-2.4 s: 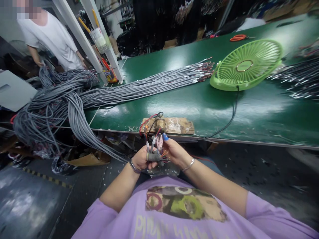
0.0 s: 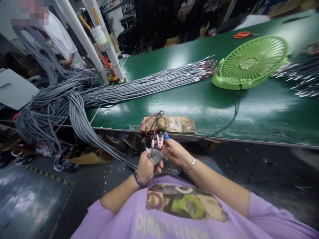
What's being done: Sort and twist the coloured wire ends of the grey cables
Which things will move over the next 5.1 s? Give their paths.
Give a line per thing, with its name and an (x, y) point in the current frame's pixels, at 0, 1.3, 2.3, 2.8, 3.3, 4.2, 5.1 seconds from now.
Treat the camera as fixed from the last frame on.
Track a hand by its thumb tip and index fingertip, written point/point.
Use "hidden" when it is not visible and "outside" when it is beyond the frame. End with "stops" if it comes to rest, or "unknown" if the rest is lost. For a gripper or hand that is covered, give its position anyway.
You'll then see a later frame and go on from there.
right hand: (161, 133)/(156, 140) (160, 133)/(158, 139) (163, 135)/(162, 145) (160, 133)/(158, 140) (161, 134)/(157, 139) (162, 135)/(155, 139) (154, 153)/(156, 154)

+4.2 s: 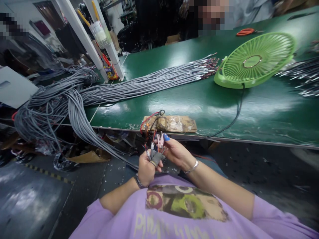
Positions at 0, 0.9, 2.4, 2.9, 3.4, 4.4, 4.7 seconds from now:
right hand: (162, 135)/(155, 138) (154, 153)/(156, 153) (162, 133)/(158, 139) (162, 134)/(159, 141) unknown

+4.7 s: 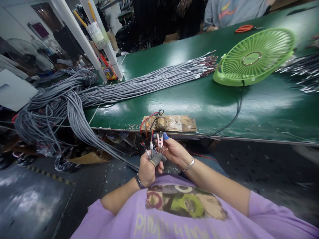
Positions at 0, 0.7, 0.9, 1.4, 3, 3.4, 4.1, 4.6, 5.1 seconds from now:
left hand: (162, 151)/(161, 159) (161, 156)/(160, 161) (168, 160)/(163, 166) (161, 155)/(159, 163) (163, 152)/(162, 159) (160, 153)/(160, 160) stops
right hand: (160, 132)/(158, 139) (164, 149)/(161, 153) (160, 156)/(162, 157) (162, 154)/(165, 157) unknown

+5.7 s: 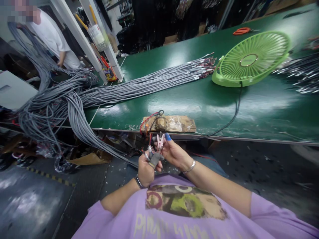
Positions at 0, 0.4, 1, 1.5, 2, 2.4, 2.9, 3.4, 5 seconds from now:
left hand: (159, 153)/(159, 158) (160, 157)/(160, 162) (165, 160)/(160, 167) (156, 154)/(156, 160) (157, 155)/(158, 161) (158, 156)/(158, 163) (158, 156)/(158, 162) (158, 156)/(157, 161) (162, 153)/(160, 159)
right hand: (162, 132)/(157, 141) (167, 149)/(162, 153) (159, 156)/(163, 158) (160, 155)/(163, 157) (162, 150)/(166, 153) (160, 155)/(162, 157) (159, 152)/(160, 154) (160, 152)/(164, 157) (164, 131)/(156, 141)

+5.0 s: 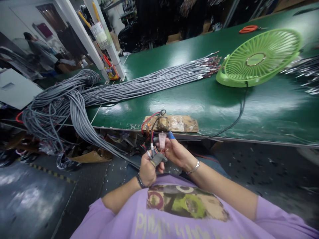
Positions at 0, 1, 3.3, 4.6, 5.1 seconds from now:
bundle of grey cables with coloured wire ends: (158, 159) (158, 158) (158, 159) (157, 165) (168, 184)
left hand: (163, 152)/(161, 159) (163, 150)/(161, 158) (164, 152)/(163, 158) (162, 161)/(167, 160) (173, 181)/(174, 185)

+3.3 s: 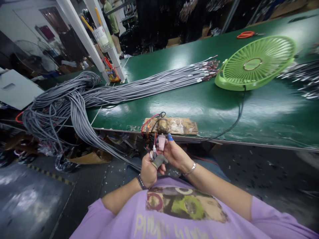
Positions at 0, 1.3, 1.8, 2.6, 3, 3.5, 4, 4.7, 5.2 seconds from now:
bundle of grey cables with coloured wire ends: (158, 161) (157, 167) (168, 186) (160, 177) (163, 167) (161, 172) (156, 168) stops
left hand: (164, 154)/(162, 160) (162, 163)/(166, 163) (173, 183)/(174, 188) (167, 176)/(167, 161) (170, 162)/(165, 166) (169, 167)/(163, 172) (164, 161)/(160, 169) stops

